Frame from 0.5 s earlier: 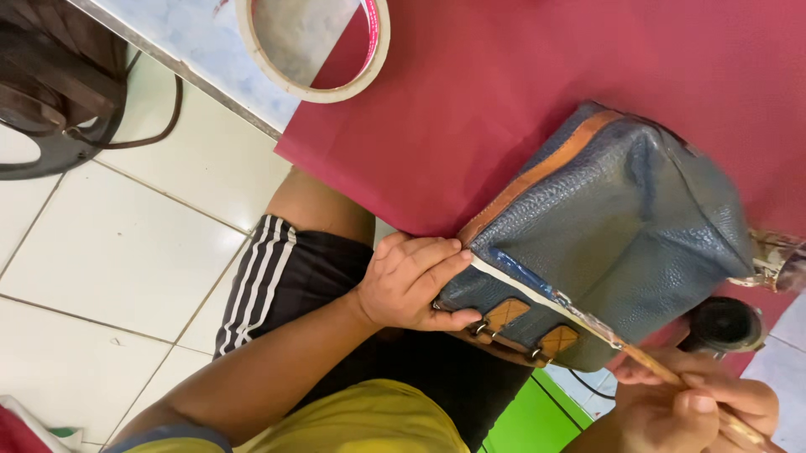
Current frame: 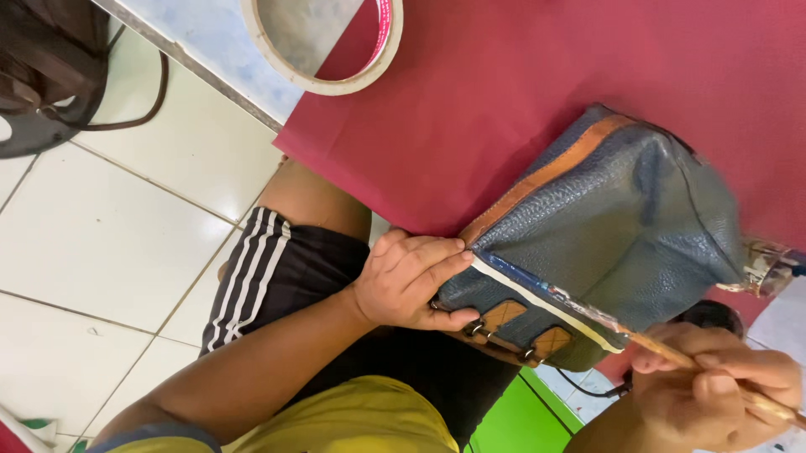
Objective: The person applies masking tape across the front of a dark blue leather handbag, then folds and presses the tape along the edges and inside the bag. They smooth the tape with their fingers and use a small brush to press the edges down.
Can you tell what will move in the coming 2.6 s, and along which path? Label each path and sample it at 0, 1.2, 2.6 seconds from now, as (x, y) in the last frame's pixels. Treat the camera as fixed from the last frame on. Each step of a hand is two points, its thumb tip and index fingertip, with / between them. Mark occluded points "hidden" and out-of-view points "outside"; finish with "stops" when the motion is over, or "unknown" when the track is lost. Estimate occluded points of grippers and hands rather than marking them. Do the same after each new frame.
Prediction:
wooden-handled paintbrush: (652, 345) (672, 364) (715, 452)
dark blue leather handbag: (594, 242) (600, 239) (615, 265)
right hand: (720, 376)/(716, 362) (743, 406)/(736, 399) (708, 416)/(697, 416)

